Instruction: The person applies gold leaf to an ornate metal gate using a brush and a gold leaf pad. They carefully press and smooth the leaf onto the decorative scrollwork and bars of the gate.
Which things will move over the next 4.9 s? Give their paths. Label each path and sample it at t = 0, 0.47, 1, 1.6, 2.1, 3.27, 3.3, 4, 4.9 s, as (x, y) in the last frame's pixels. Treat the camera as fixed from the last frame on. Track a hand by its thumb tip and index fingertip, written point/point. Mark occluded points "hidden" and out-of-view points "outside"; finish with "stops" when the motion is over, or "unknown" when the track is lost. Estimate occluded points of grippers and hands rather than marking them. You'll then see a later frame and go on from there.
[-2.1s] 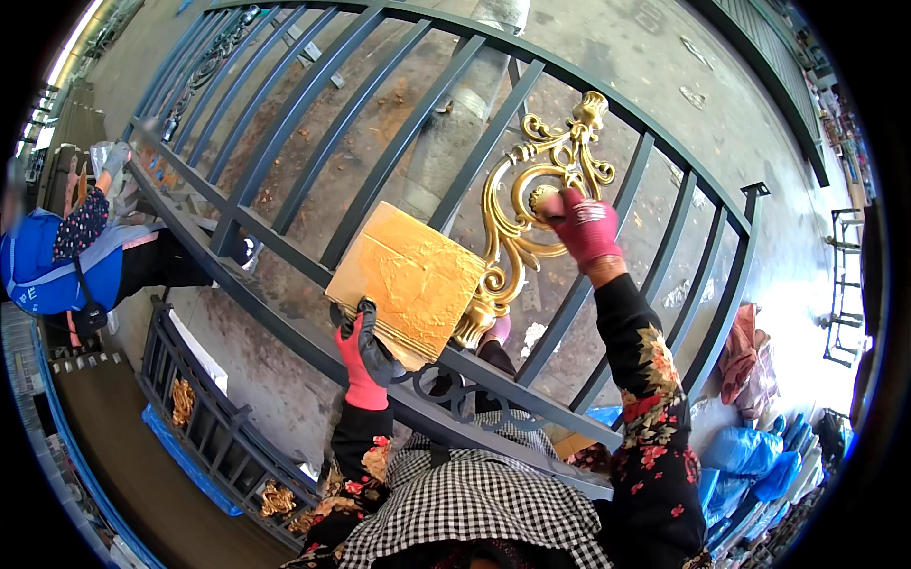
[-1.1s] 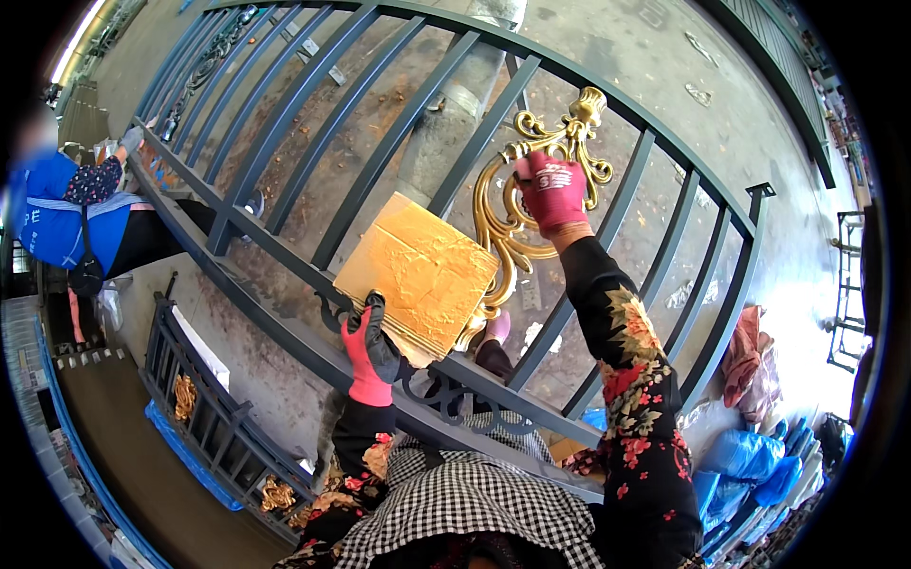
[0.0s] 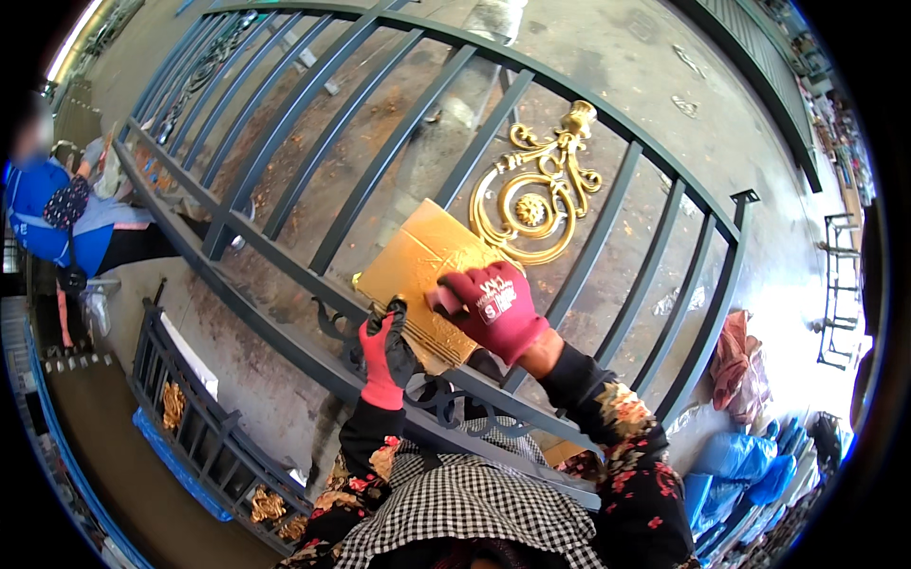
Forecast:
gold-coated cardboard pad: (430, 276) (441, 265) (365, 252) stops
small pink sponge applicator: (444, 299) (534, 215) (487, 165) (496, 154) (516, 155) (530, 117) (523, 124) (532, 131) (538, 128)
left hand: (398, 311)/(399, 301) (394, 294)/(398, 286) (328, 285)/(334, 272) (336, 289)/(344, 274) (346, 294)/(342, 278) (339, 293)/(335, 279) stops
right hand: (446, 292)/(464, 291) (540, 224)/(542, 211) (482, 174)/(499, 167) (492, 162)/(509, 155) (513, 149)/(537, 139) (513, 124)/(538, 118) (513, 125)/(537, 118) (530, 133)/(547, 127) (532, 132)/(539, 126)

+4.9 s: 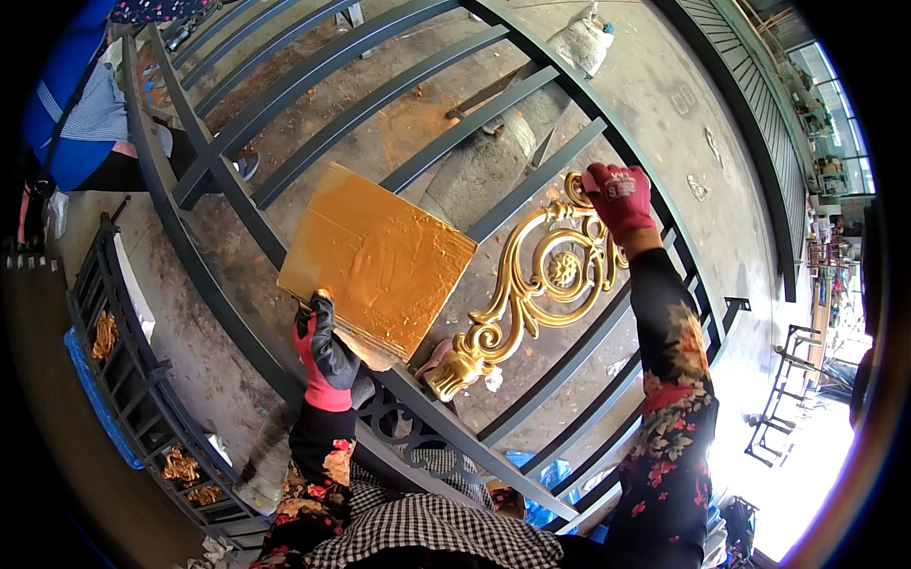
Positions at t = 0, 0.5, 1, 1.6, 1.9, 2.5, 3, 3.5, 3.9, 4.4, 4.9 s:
small pink sponge applicator: (591, 182) (574, 209) (586, 218) (569, 221) (569, 206) (573, 212) (563, 211) (558, 201) (559, 206) (573, 221) (575, 227)
right hand: (584, 184)/(593, 180) (575, 203)/(586, 204) (583, 218)/(589, 213) (569, 219)/(580, 222) (568, 203)/(581, 203) (572, 210)/(581, 207) (560, 214)/(571, 214) (551, 209)/(565, 204) (549, 209)/(563, 204) (561, 221)/(582, 215) (567, 228)/(583, 229)

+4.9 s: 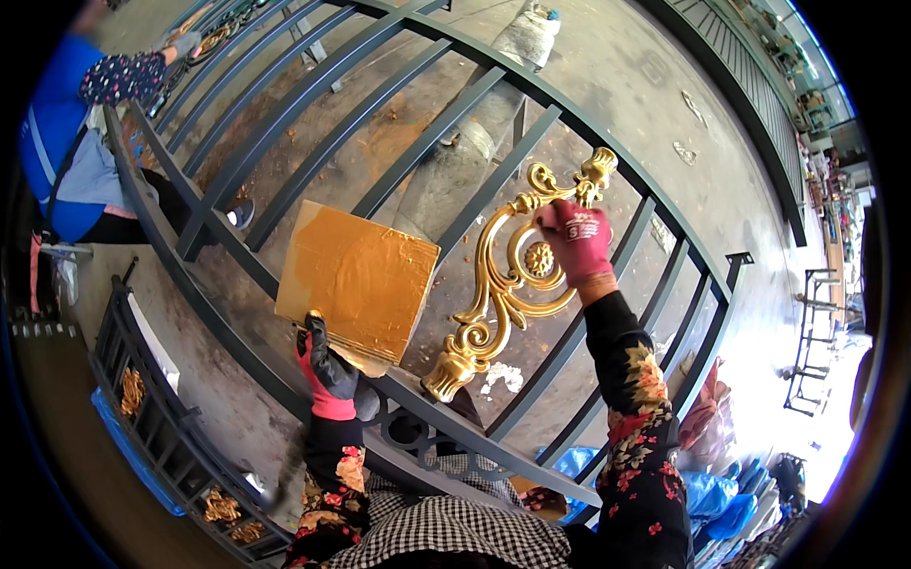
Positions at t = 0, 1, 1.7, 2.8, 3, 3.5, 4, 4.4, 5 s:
small pink sponge applicator: (545, 216) (530, 225) (523, 270) (552, 248) (538, 275) (526, 262) (560, 253) (551, 235) (564, 250)
right hand: (538, 219)/(554, 217) (523, 225)/(534, 227) (527, 276)/(527, 267) (548, 253)/(557, 249) (542, 272)/(547, 269) (526, 262)/(534, 259) (558, 257)/(565, 258) (557, 242)/(552, 232) (563, 253)/(569, 253)

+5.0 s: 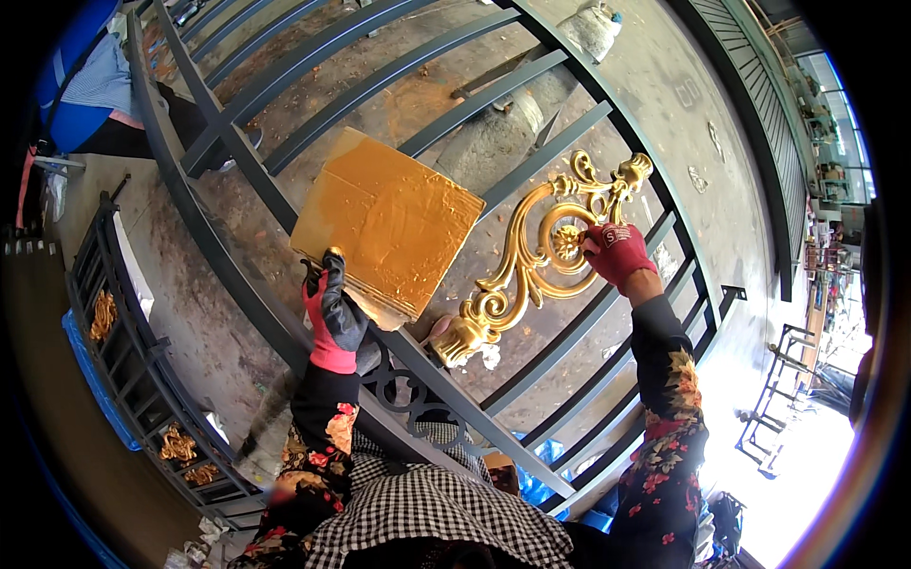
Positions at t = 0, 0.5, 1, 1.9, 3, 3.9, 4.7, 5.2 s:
small pink sponge applicator: (588, 240) (594, 244) (594, 255) (597, 235) (587, 231) (610, 237) (604, 248) (581, 274)
left hand: (344, 266)/(339, 246) (339, 264)/(339, 245) (334, 261)/(334, 242) (324, 261)/(328, 242) (344, 266)/(337, 245) (336, 266)/(334, 243) (329, 257)/(330, 240) (351, 278)/(341, 246)
right hand: (587, 244)/(591, 245) (586, 244)/(602, 249) (591, 255)/(602, 256) (592, 237)/(606, 234) (586, 232)/(598, 236) (606, 236)/(619, 238) (597, 247)/(607, 254) (575, 273)/(585, 278)

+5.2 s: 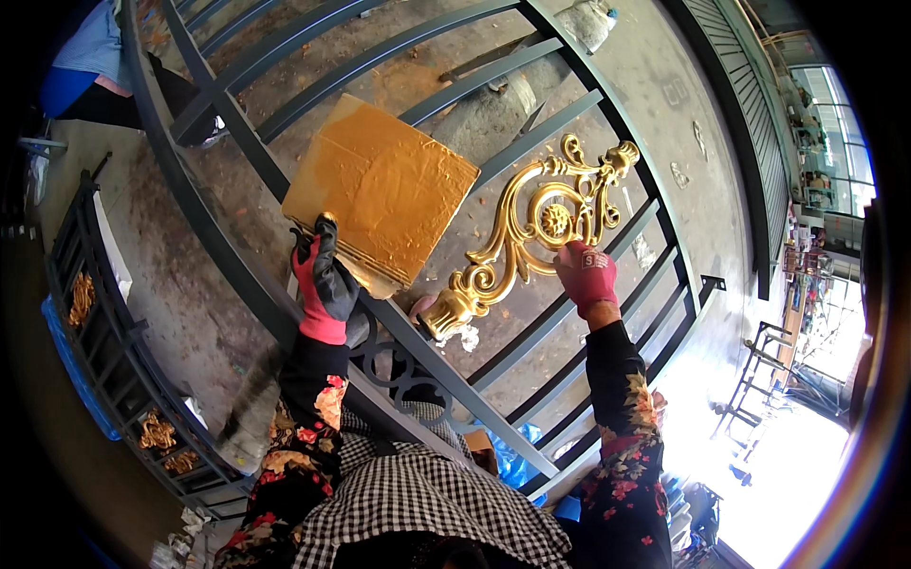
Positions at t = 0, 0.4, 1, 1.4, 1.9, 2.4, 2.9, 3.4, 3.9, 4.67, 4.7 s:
small pink sponge applicator: (567, 253) (582, 242) (584, 223) (581, 225) (587, 216) (604, 217) (570, 254) (556, 260) (535, 249) stops
left hand: (340, 248)/(331, 215) (340, 249)/(332, 215) (335, 240)/(331, 216) (326, 233)/(331, 212) (318, 228)/(324, 211) (323, 224)/(328, 208) (326, 234)/(325, 211) (326, 236)/(327, 219) (338, 245)/(328, 215) (347, 246)/(332, 214) (347, 246)/(331, 214)
right hand: (560, 252)/(570, 258) (584, 242)/(589, 237) (594, 232)/(589, 220) (591, 238)/(585, 227) (592, 224)/(588, 216) (599, 222)/(605, 214) (572, 261)/(573, 257) (552, 264)/(555, 261) (536, 254)/(537, 247) (533, 251)/(536, 240) (540, 253)/(542, 243)

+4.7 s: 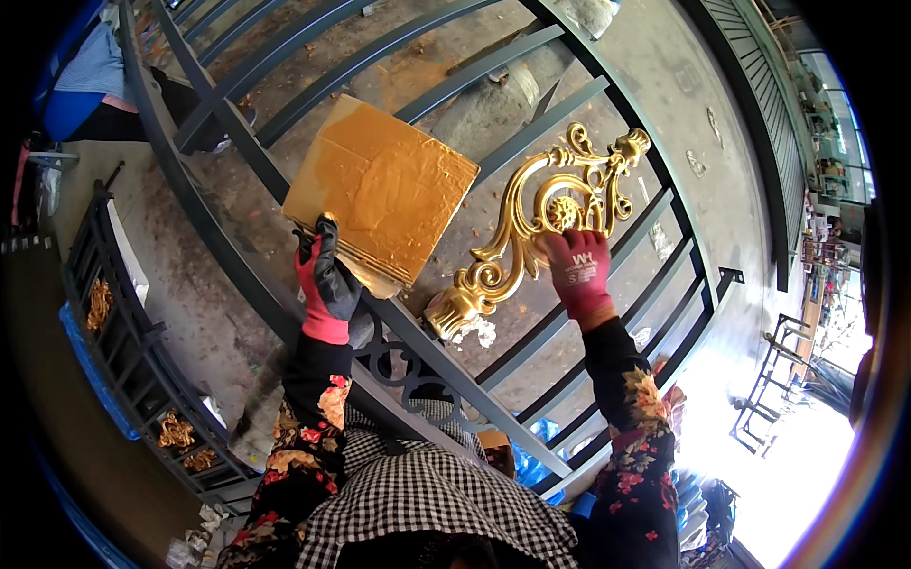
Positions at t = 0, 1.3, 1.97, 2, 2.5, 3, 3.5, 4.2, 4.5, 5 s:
gold-coated cardboard pad: (380, 192) (386, 190) (384, 192) (385, 192) (388, 190) (386, 189) (388, 189) (395, 202) (402, 200) (369, 199)
small pink sponge applicator: (545, 243) (541, 220) (530, 227) (526, 220) (523, 204) (521, 191) (555, 168) (424, 215) (461, 244) (531, 212)
left hand: (351, 246)/(333, 215) (345, 249)/(336, 219) (339, 237)/(336, 219) (340, 238)/(336, 218) (346, 248)/(337, 217) (343, 245)/(339, 216) (341, 223)/(335, 206) (365, 213)/(366, 209) (357, 212)/(361, 208) (326, 223)/(330, 213)
right hand: (549, 248)/(551, 238) (538, 223)/(545, 223) (526, 228)/(529, 224) (523, 221)/(527, 216) (515, 208)/(524, 208) (512, 194)/(523, 197) (546, 173)/(557, 170) (427, 222)/(428, 210) (465, 256)/(474, 231) (529, 216)/(546, 207)

